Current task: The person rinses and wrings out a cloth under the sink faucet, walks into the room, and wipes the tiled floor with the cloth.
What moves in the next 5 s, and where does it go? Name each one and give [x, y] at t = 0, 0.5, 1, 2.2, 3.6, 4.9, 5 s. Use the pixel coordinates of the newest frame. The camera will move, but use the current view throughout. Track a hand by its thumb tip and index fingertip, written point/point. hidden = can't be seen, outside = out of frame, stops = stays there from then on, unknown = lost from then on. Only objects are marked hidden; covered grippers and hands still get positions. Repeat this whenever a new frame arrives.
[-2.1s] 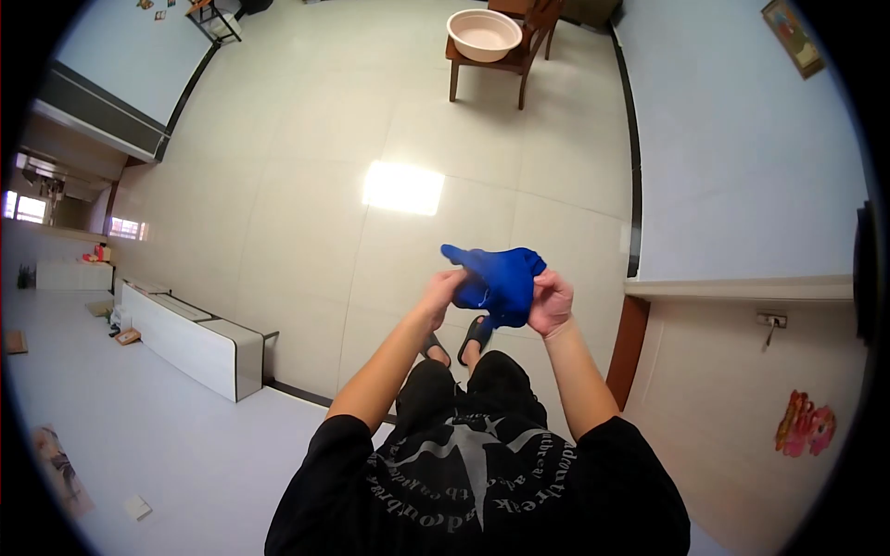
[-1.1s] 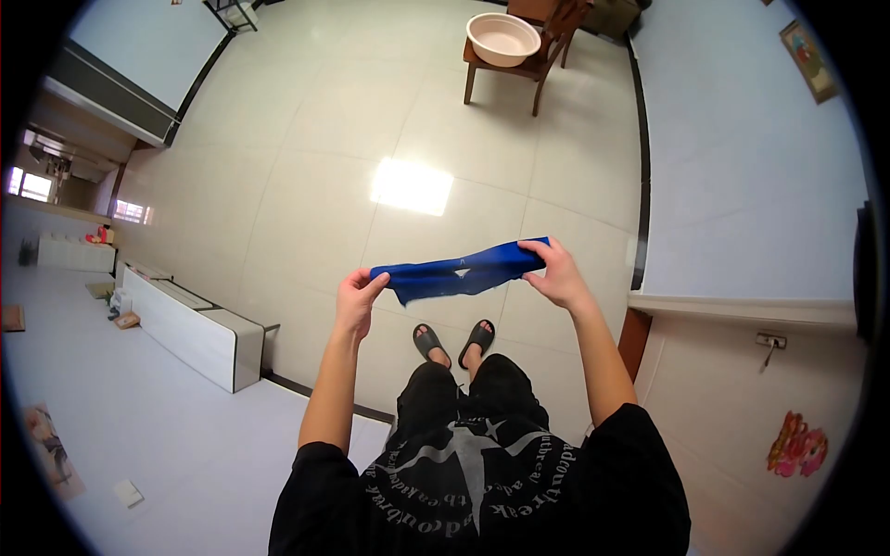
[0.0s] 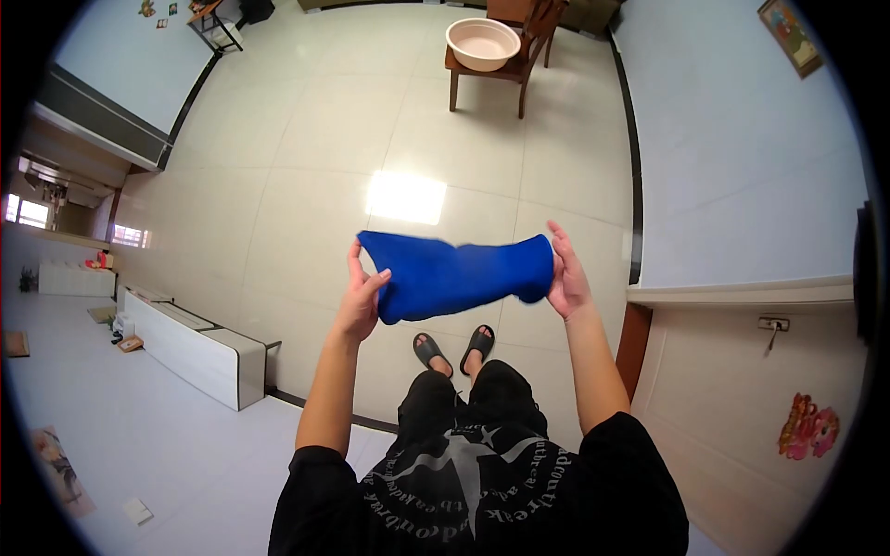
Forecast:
blue cloth: [456, 275] [449, 290] [446, 290] [430, 281] [581, 353] [607, 452] [612, 445]
left hand: [392, 274]/[361, 242] [407, 312]/[393, 252] [385, 302]/[391, 292] [411, 286]/[433, 278] [573, 380]/[574, 347] [514, 428]/[499, 415] [511, 430]/[494, 418]
right hand: [542, 242]/[539, 227] [501, 291]/[495, 266] [523, 288]/[518, 275] [437, 300]/[443, 280] [594, 349]/[573, 341] [613, 454]/[610, 448] [615, 447]/[613, 442]

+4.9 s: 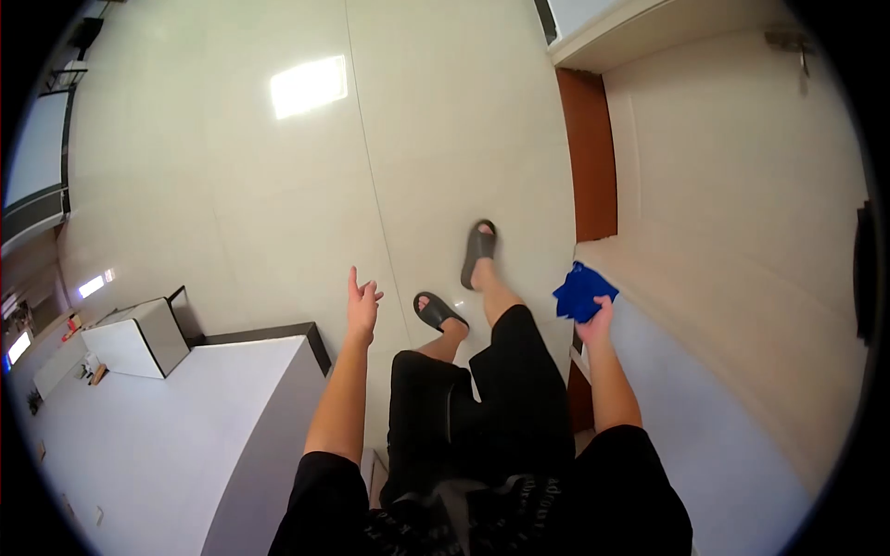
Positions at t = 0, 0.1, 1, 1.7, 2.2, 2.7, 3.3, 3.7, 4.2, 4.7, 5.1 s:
blue cloth: [584, 292] [593, 277] [540, 192] [488, 164] [453, 169] [553, 243] [572, 197] [599, 225] [522, 157] [550, 161] [436, 168]
left hand: [374, 282]/[352, 268] [382, 287]/[355, 274] [417, 228]/[399, 223] unknown
right hand: [596, 295]/[589, 284] [599, 281]/[594, 272] [523, 200]/[536, 183] [477, 158]/[485, 145] [439, 170]/[439, 154] [557, 233]/[569, 239] [565, 190]/[578, 181] [605, 209]/[616, 215] [506, 152]/[512, 138] [544, 152]/[554, 142] [420, 171]/[418, 154]

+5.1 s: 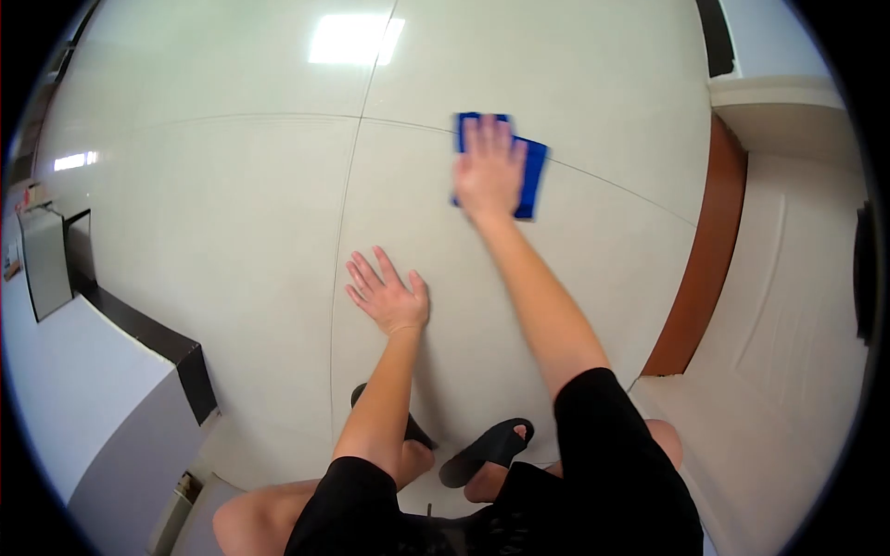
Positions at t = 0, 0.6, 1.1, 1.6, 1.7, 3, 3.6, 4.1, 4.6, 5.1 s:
blue cloth: [499, 165] [572, 129] [291, 198] [565, 116] [595, 139] [606, 155] [383, 237] [655, 296] [508, 321] [507, 285]
left hand: [411, 273]/[373, 248] [408, 274]/[362, 253] [412, 272]/[366, 253] [409, 273]/[364, 252] [410, 273]/[365, 253] [405, 272]/[362, 251] [380, 283]/[336, 276] [389, 280]/[352, 268] [418, 336]/[386, 320] [418, 337]/[385, 320]
right hand: [462, 157]/[474, 120] [551, 112]/[572, 89] [270, 226]/[253, 209] [547, 94]/[568, 83] [573, 107]/[598, 101] [585, 125]/[605, 112] [363, 272]/[341, 248] [654, 277]/[671, 272] [486, 346]/[478, 319] [475, 298]/[480, 263]

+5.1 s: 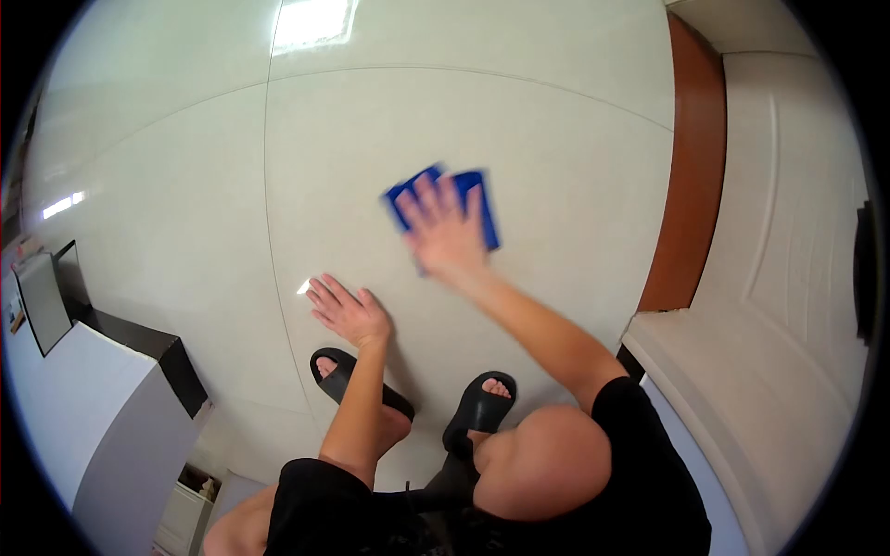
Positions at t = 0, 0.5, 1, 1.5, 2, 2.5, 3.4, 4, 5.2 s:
blue cloth: [442, 217] [402, 249] [365, 208] [248, 229] [494, 194] [226, 330] [255, 233] [235, 211] [526, 236]
left hand: [359, 290]/[321, 277] [445, 255]/[414, 221] [415, 196]/[382, 167] [263, 220]/[229, 207] [527, 223]/[526, 175] [219, 317]/[207, 336] [280, 231]/[245, 202] [253, 199]/[222, 178] [554, 263]/[558, 227]
right hand: [407, 236]/[405, 196] [599, 233]/[630, 218] stops

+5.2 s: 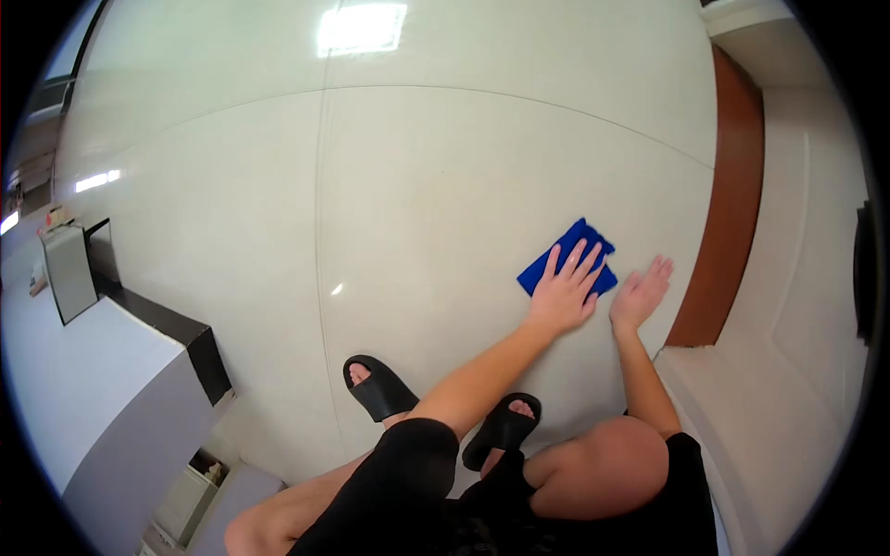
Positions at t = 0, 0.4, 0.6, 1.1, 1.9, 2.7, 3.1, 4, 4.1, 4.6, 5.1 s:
blue cloth: [567, 265] [391, 180] [474, 148] [589, 235] [672, 218] [393, 304] [392, 305] [384, 311] [382, 309] [370, 301] [309, 316]
left hand: [592, 294]/[598, 260] [421, 174]/[394, 142] [502, 143]/[485, 106] [592, 257]/[615, 221] [676, 247]/[693, 223] [418, 314]/[391, 288] [418, 313]/[391, 287] [416, 322]/[388, 292] unknown
right hand: [635, 272]/[661, 255] [635, 273]/[663, 257] [640, 275]/[669, 262] [651, 288]/[679, 278] [634, 275]/[666, 261] [632, 273]/[654, 249] [630, 274]/[652, 250] [614, 327]/[631, 304] [590, 367]/[604, 343] [571, 469]/[587, 453] [482, 399]/[489, 372]

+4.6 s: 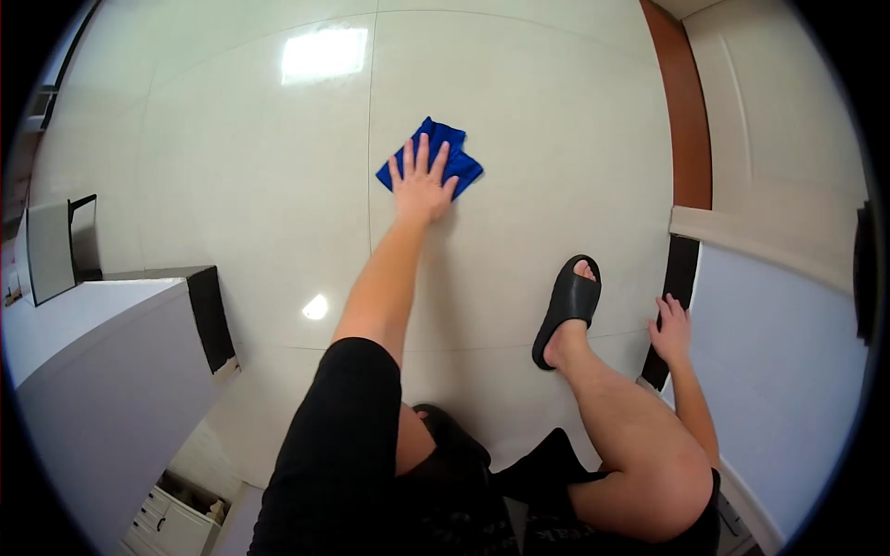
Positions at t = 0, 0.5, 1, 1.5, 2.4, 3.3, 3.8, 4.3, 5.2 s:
blue cloth: [428, 161] [362, 185] [324, 252] [340, 121] [344, 246] [246, 248] [332, 289] [336, 313] [335, 304]
left hand: [453, 177]/[442, 142] [385, 200]/[374, 167] [343, 265]/[328, 233] [362, 119]/[339, 96] [370, 254]/[341, 226] [255, 244]/[233, 232] [348, 300]/[331, 273] [358, 319]/[334, 296] [350, 301]/[324, 282]
right hand: [654, 323]/[661, 299] [561, 224]/[561, 187] [471, 240]/[493, 214] [471, 241]/[492, 213] [472, 242]/[494, 214] [470, 244]/[491, 213] [469, 242]/[488, 213] [473, 241]/[493, 215] [614, 291]/[620, 268]

